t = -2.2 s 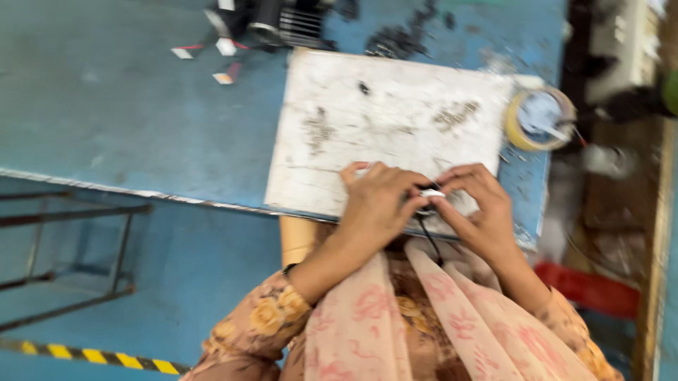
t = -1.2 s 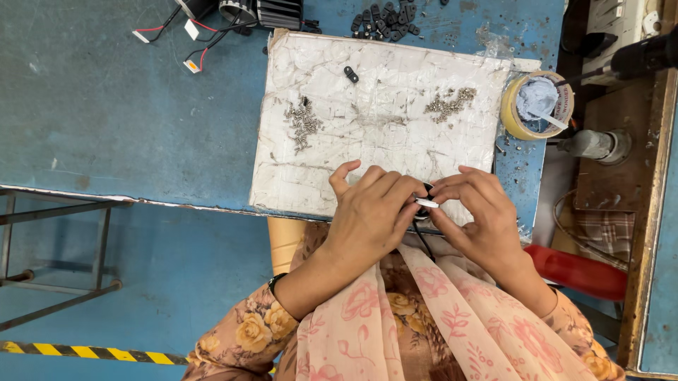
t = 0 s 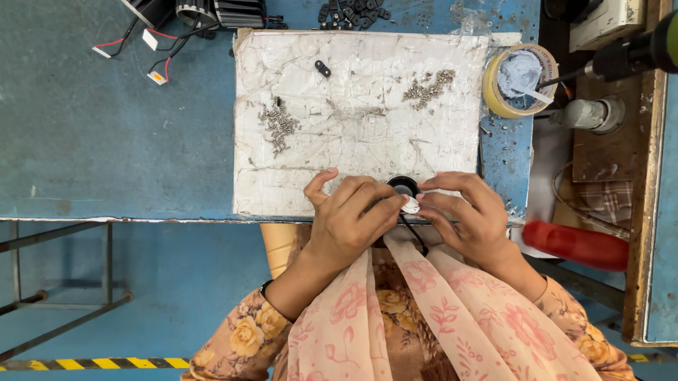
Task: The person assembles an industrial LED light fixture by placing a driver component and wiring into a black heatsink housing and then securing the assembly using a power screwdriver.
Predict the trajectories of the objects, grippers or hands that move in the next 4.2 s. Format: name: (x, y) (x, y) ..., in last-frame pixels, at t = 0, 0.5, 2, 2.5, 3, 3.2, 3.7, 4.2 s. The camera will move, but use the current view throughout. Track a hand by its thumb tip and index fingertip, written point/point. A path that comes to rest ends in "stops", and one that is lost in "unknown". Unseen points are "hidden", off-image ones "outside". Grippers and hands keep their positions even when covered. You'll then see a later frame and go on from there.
white round LED holder: (410, 205) (411, 214) (417, 194) (418, 197) (416, 198) stops
white paste applicator stick: (537, 95) (537, 95) (550, 91) (541, 77) (534, 88) (536, 87) (532, 84) (539, 77)
right hand: (418, 207)/(426, 197) (420, 210)/(424, 207) (566, 108)/(576, 90) (550, 74)/(549, 67) (543, 87)/(547, 81) (548, 87)/(554, 78) (558, 80)/(557, 72) (555, 78)/(561, 65)

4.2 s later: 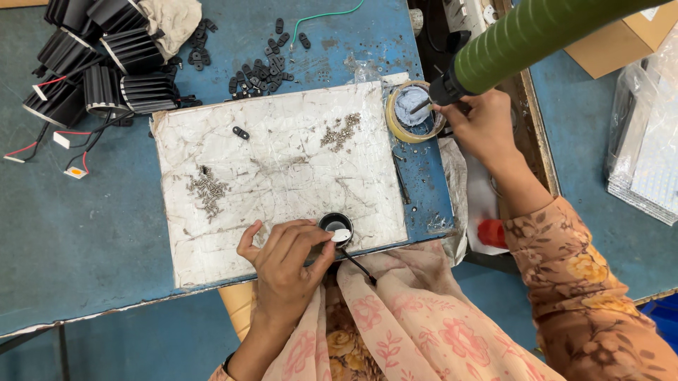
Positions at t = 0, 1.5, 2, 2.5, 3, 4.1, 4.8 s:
white paste applicator stick: (426, 108) (440, 96) (439, 96) (442, 103) (440, 105) (435, 112) (439, 107)
right hand: (439, 106)/(441, 95) (459, 99)/(459, 93) (452, 100)/(457, 94) (459, 107)/(465, 101) (458, 102)/(463, 98) (453, 105)/(454, 100) (458, 103)/(456, 105)

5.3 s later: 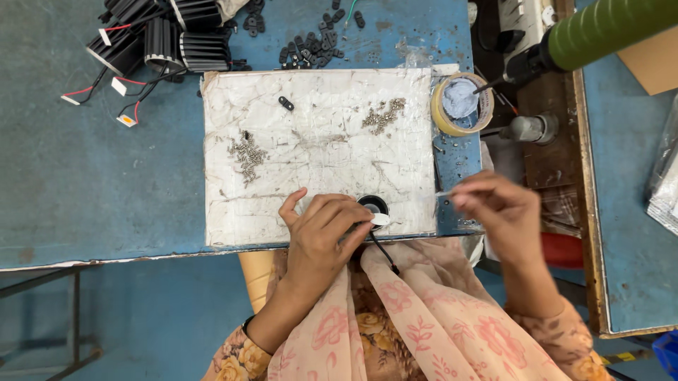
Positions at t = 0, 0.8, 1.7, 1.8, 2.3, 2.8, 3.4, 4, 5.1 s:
white paste applicator stick: (443, 194) (403, 220) (399, 222) (400, 220) (401, 221) (405, 220) (400, 222) (401, 226) (407, 225)
left hand: (369, 224)/(365, 218) (370, 227)/(367, 227) (371, 229)/(366, 230) stops
right hand: (462, 199)/(461, 190) (423, 224)/(420, 215) (423, 225)/(418, 221) (425, 223)/(420, 220) (427, 225)/(419, 216) (426, 219)/(423, 213) (420, 226)/(418, 218) (429, 231)/(420, 226) (434, 227)/(424, 222)

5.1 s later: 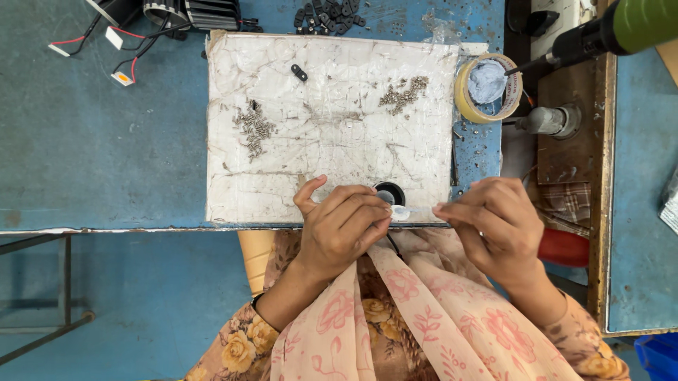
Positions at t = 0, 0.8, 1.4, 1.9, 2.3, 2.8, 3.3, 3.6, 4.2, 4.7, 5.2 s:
white round LED holder: (399, 214) (400, 212) (399, 208) (402, 204) (396, 198) (389, 198) (388, 197) (386, 196) (387, 198) stops
white paste applicator stick: (424, 210) (422, 206) (516, 108) (484, 98) (495, 104) stops
left hand: (388, 216)/(381, 218) (389, 213)/(382, 215) (388, 210)/(382, 210) (388, 209)/(385, 205) (386, 206)/(381, 203) (380, 205)/(375, 202) (379, 205)/(371, 203) (380, 205)/(371, 199) (389, 227)/(378, 191) (390, 231)/(381, 199) (369, 205)/(373, 196)
right hand: (451, 213)/(443, 207) (446, 209)/(443, 204) (529, 119)/(536, 109) (494, 108)/(498, 107) (431, 193)/(445, 177) (396, 216)/(403, 192) (393, 223)/(397, 191) (385, 232)/(396, 187) (391, 225)/(396, 185) (392, 223)/(394, 198) (401, 215)/(412, 192)

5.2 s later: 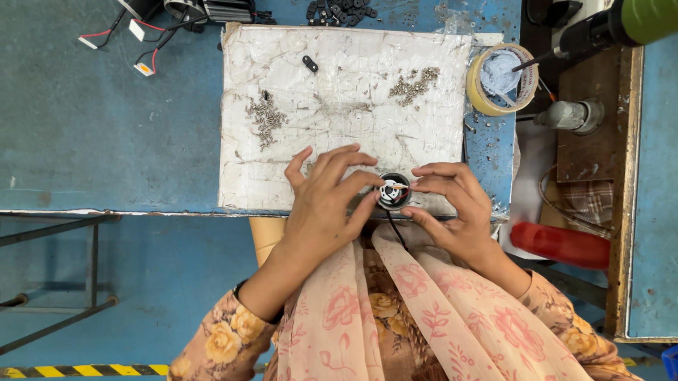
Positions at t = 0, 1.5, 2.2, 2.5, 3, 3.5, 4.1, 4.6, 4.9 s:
white round LED holder: (389, 193) hidden hidden (355, 169) (322, 179) (327, 188) (324, 187) (305, 203) (314, 206)
square wired LED chip: (399, 186) (389, 206) (403, 204) (403, 198) (385, 202) stops
left hand: (372, 195)/(376, 187) (396, 178)/(402, 176) (396, 190)/(397, 187) (342, 171)/(352, 167) (315, 185)/(317, 178) (321, 193)/(321, 187) (321, 193)/(317, 188) (309, 207)/(304, 206) (311, 208)/(304, 208)
right hand: (405, 208)/(417, 184) (401, 205)/(406, 205) (416, 202)/(420, 200) (415, 202)/(419, 197) (429, 208)/(440, 190) (425, 186)/(431, 176) (415, 195)/(420, 187) (424, 214)/(428, 208) (431, 195)/(429, 189)

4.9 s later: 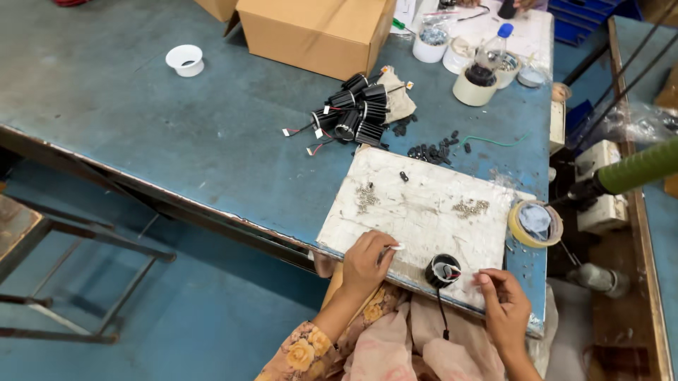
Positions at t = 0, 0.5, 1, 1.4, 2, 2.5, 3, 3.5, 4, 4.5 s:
white round LED holder: (396, 248) (388, 246) (433, 268) (443, 271) (447, 264) (447, 268) (446, 268) (444, 272) (448, 272) (453, 280)
left hand: (392, 251)/(390, 245) (387, 256)/(382, 251) (425, 267)/(423, 259) (437, 271)/(435, 263) (439, 266)/(438, 256) (439, 261)/(441, 253) (437, 265)/(443, 256) (435, 271)/(441, 262) (437, 272)/(440, 264) (443, 274)/(441, 261)
right hand: (484, 279)/(481, 276) (474, 272)/(472, 269) (454, 274)/(459, 264) (458, 272)/(459, 272) (457, 278)/(457, 276) (454, 283)/(458, 275) (448, 286)/(456, 273) (450, 287)/(456, 281) (452, 286)/(461, 277) (457, 292)/(468, 287)

